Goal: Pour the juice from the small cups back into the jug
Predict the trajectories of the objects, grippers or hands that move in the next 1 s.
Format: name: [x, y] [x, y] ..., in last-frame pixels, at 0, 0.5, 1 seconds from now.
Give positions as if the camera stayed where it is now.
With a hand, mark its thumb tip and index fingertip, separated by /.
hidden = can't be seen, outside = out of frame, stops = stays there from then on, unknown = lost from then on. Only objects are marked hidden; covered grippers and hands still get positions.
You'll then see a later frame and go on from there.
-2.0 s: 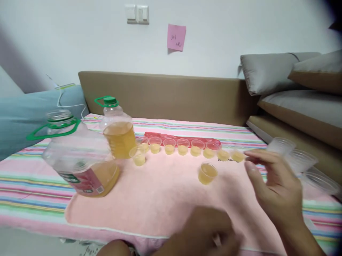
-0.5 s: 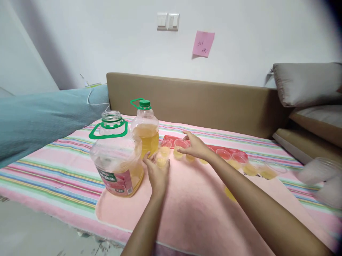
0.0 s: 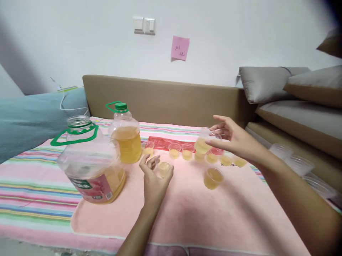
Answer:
small clear plastic cup: [164, 168] [198, 177] [199, 177]
small clear plastic cup: [204, 142] [265, 187] [262, 189]
left hand: [171, 167]/[151, 155] [202, 181]/[185, 160] [202, 182]/[186, 161]
right hand: [205, 140]/[212, 118] [259, 183]/[266, 164] [258, 191]/[263, 170]

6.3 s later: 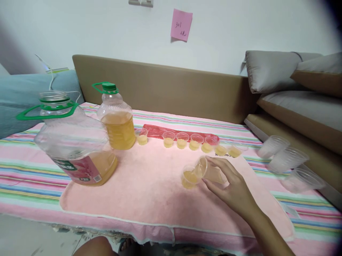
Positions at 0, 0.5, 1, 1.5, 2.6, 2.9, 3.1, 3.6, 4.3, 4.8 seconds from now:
small clear plastic cup: [207, 171] [206, 170] [204, 170] [198, 169] [208, 161] [210, 162] stops
right hand: [206, 176]/[206, 160] [206, 176]/[202, 159] [206, 176]/[196, 160] [202, 174]/[191, 157] [207, 173]/[217, 153] [213, 174]/[212, 156] [230, 171]/[213, 156] [236, 173]/[218, 153] [247, 174]/[218, 151] [241, 172]/[219, 152]

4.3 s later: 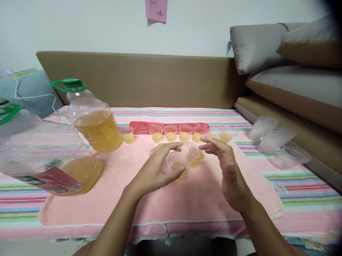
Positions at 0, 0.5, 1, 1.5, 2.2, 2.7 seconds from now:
right hand: [228, 165]/[199, 143] [222, 163]/[201, 143] [218, 166]/[197, 147] [218, 165]/[198, 146] [197, 165]/[211, 138] [208, 161]/[196, 148]

